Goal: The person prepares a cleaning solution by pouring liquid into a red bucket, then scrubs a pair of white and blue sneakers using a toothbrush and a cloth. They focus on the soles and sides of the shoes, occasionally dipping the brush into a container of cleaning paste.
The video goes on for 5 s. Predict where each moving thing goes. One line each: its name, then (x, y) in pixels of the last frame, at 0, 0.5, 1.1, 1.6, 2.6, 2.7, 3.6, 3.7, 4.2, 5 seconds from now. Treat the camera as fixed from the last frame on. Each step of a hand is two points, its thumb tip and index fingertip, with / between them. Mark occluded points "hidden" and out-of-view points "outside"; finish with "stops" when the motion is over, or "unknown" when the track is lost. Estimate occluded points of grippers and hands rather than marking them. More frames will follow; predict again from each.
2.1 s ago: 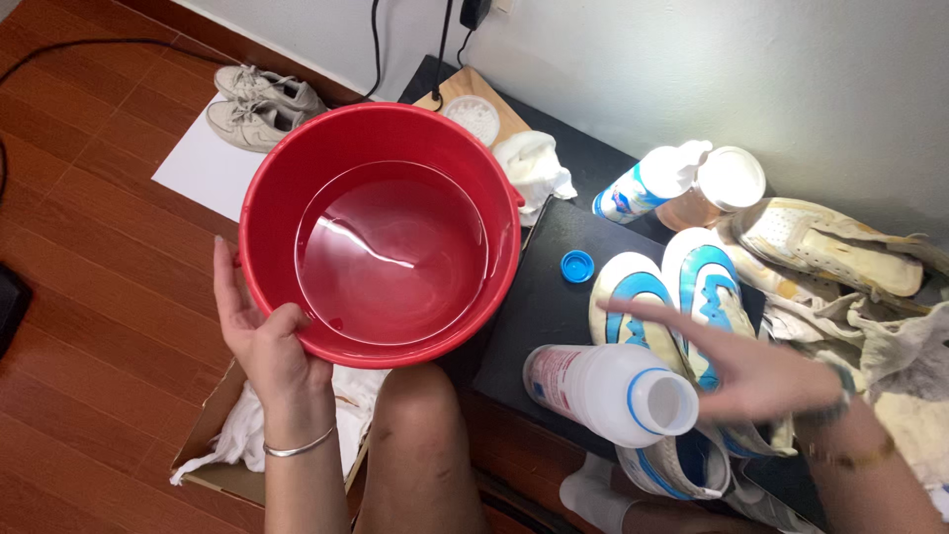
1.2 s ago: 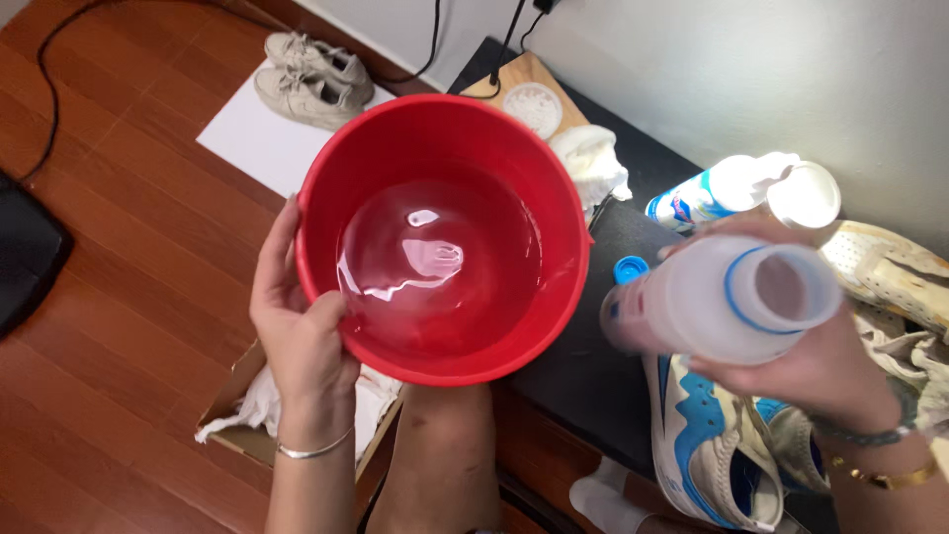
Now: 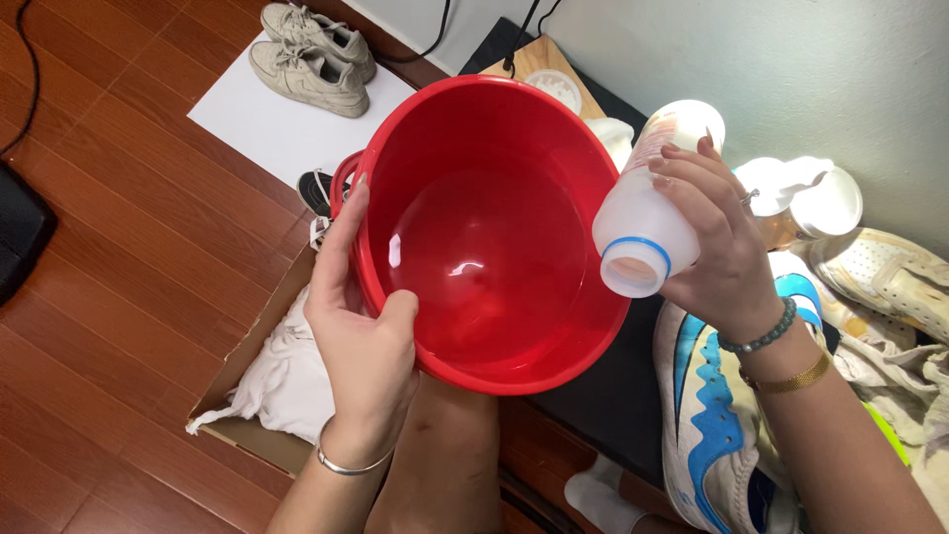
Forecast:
red plastic bucket: (489, 236) (500, 232) (495, 230) (455, 231) (501, 229) (502, 231) (511, 229) stops
translucent white plastic bottle: (657, 200) (663, 202) (725, 224) (773, 353) (743, 364) stops
white and blue sneaker: (715, 415) (715, 415) (715, 415) (715, 415) (715, 415) (715, 415) (715, 415) (715, 415) (711, 377) (728, 413)
white and blue sneaker: (801, 349) (801, 349) (801, 349) (801, 349) (801, 349) (801, 349) (814, 390) (813, 387) (799, 388) (825, 418)
left hand: (404, 303)/(369, 182) (417, 302)/(386, 189) (398, 295)/(366, 179) (355, 286)/(299, 196) (462, 334)/(429, 288) (468, 338)/(415, 285) (614, 487)/(563, 410) (662, 513)/(658, 435) (696, 512)/(714, 474) (664, 483)/(676, 442)
right hand: (604, 266)/(654, 187) (605, 272)/(632, 196) (669, 274)/(773, 182) (727, 395)/(820, 307) (734, 452)/(843, 354) (780, 465)/(853, 390) (776, 502)/(805, 489) (789, 514)/(816, 483) (774, 519)/(806, 499) (752, 334)/(758, 294)

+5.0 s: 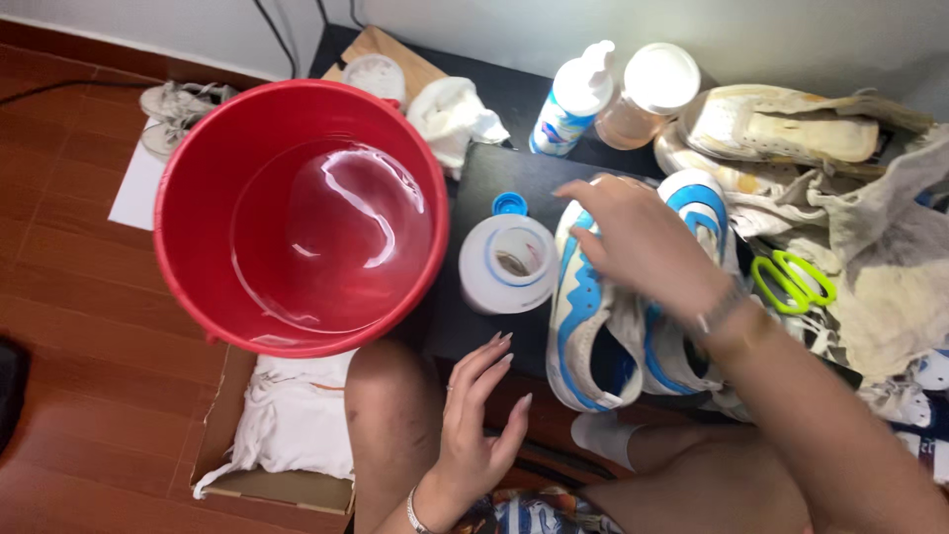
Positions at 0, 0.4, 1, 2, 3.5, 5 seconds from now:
translucent white plastic bottle: (507, 266) (507, 266) (496, 277) (450, 417) (387, 382) (404, 377)
blue bottle cap: (509, 205) (513, 212) (526, 154) (349, 251) (353, 238) (334, 215)
left hand: (528, 396)/(508, 356) (376, 399)/(322, 396) (562, 346)/(457, 254) (499, 464)/(429, 370) (443, 405)/(350, 342) (460, 399)/(358, 345)
right hand: (573, 233)/(567, 194) (505, 217)/(520, 195) (537, 140)/(526, 128) (353, 240)/(357, 230) (373, 221)/(378, 216) (354, 206)/(354, 199)

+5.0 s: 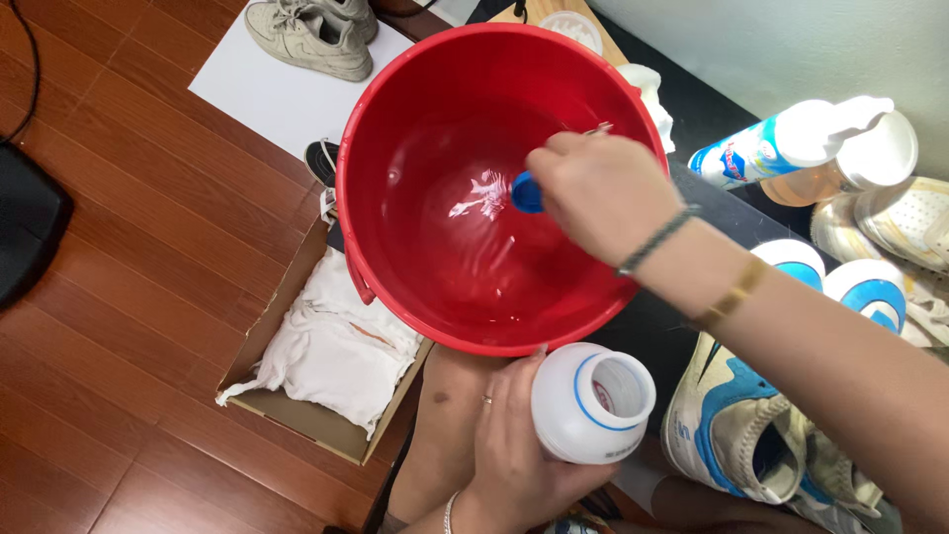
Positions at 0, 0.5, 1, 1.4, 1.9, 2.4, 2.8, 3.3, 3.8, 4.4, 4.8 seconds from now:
blue bottle cap: (526, 191) (502, 229) (583, 245) (579, 251) (611, 334) (634, 295) (520, 208) (517, 223) (560, 241) (612, 326) (620, 376)
left hand: (621, 440)/(539, 352) (622, 449)/(540, 351) (596, 432)/(527, 353) (596, 430)/(532, 352) (603, 424)/(535, 347) (608, 429)/(541, 348) (604, 433)/(540, 352) (606, 437)/(537, 351) (607, 429)/(537, 348) stops
right hand: (549, 187)/(552, 180) (523, 211)/(523, 210) (609, 234)/(615, 235) (601, 240)/(609, 242) (648, 343)/(663, 323) (677, 311)/(704, 296) (542, 200)/(532, 188) (537, 210)/(542, 208) (581, 228)/(591, 230) (648, 328)/(661, 319) (674, 413)/(672, 389)

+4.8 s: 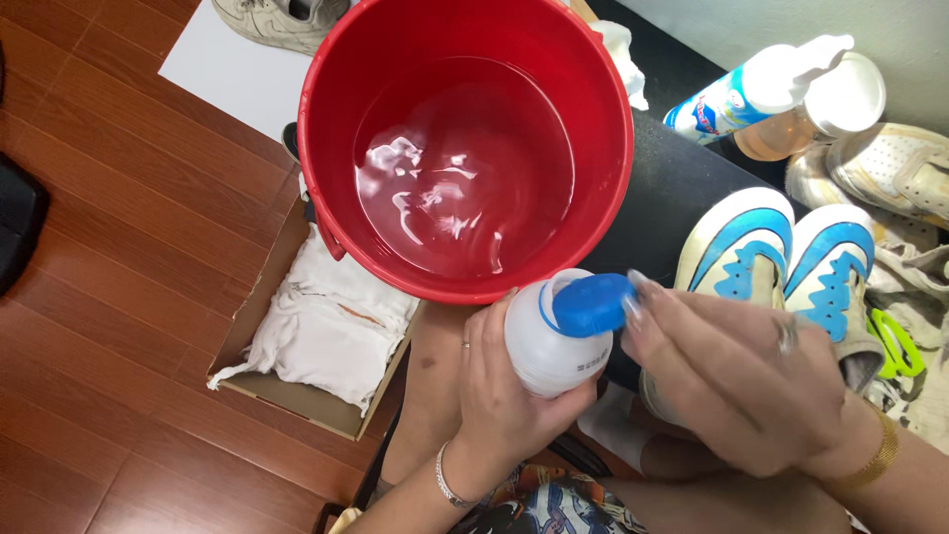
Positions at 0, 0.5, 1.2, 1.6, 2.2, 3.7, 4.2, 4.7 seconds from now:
blue bottle cap: (592, 304) (531, 141) (488, 188) (535, 195) (595, 268) (498, 193) (538, 186) (575, 254)
right hand: (645, 337)/(640, 310) (553, 143)/(564, 129) (512, 172)/(516, 172) (560, 178)/(563, 179) (633, 281)/(660, 267) (519, 179)/(528, 179) (558, 169)/(569, 170) (604, 247)/(614, 234)

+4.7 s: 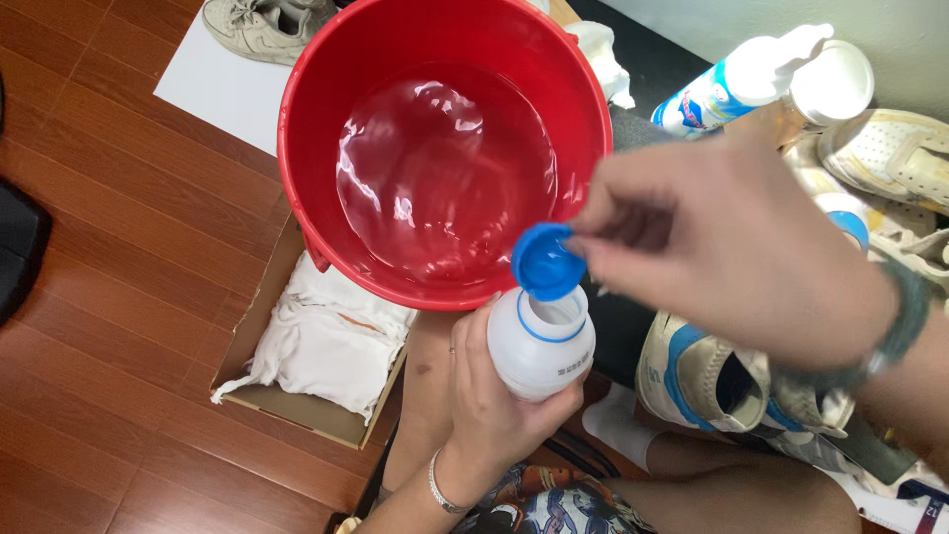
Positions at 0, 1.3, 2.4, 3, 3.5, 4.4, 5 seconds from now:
translucent white plastic bottle: (540, 343) (540, 336) (542, 336) (539, 336) (535, 336) (556, 346) (578, 358)
blue bottle cap: (549, 261) (485, 209) (527, 189) (554, 247) (552, 286) (520, 226) (509, 217)
left hand: (577, 364)/(507, 293) (582, 370)/(512, 292) (582, 368)/(508, 290) (578, 362)/(506, 287) (581, 362)/(510, 286) (587, 376)/(512, 295) (596, 400)/(526, 310)
right hand: (576, 253)/(587, 239) (497, 180)/(489, 177) (550, 172)/(558, 173) (585, 245)/(601, 225) (597, 305)/(603, 284) (655, 229)/(668, 209) (528, 221)/(504, 196)

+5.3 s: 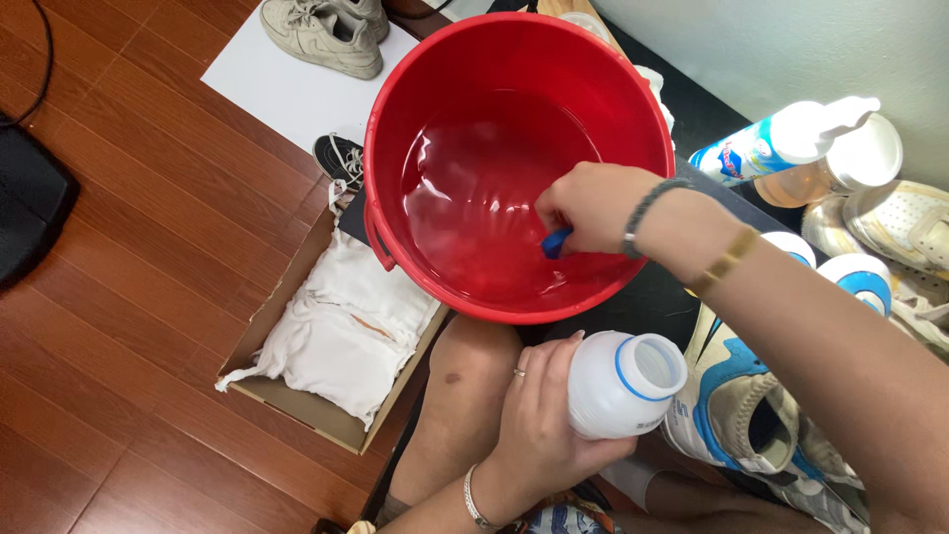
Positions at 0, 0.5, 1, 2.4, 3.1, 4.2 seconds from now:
translucent white plastic bottle: (620, 386) (607, 377) (668, 383) (753, 292) (803, 389) (811, 388)
blue bottle cap: (555, 242) (600, 205) (759, 358) (872, 317) outside outside
left hand: (631, 426)/(576, 333) (633, 414)/(574, 326) (693, 419)/(639, 330) (764, 344)/(779, 228) (804, 428)/(883, 332) (802, 442)/(883, 360)
right hand: (566, 252)/(563, 230) (608, 222)/(609, 204) (794, 347)/(733, 309) (861, 328)/(841, 270) outside outside

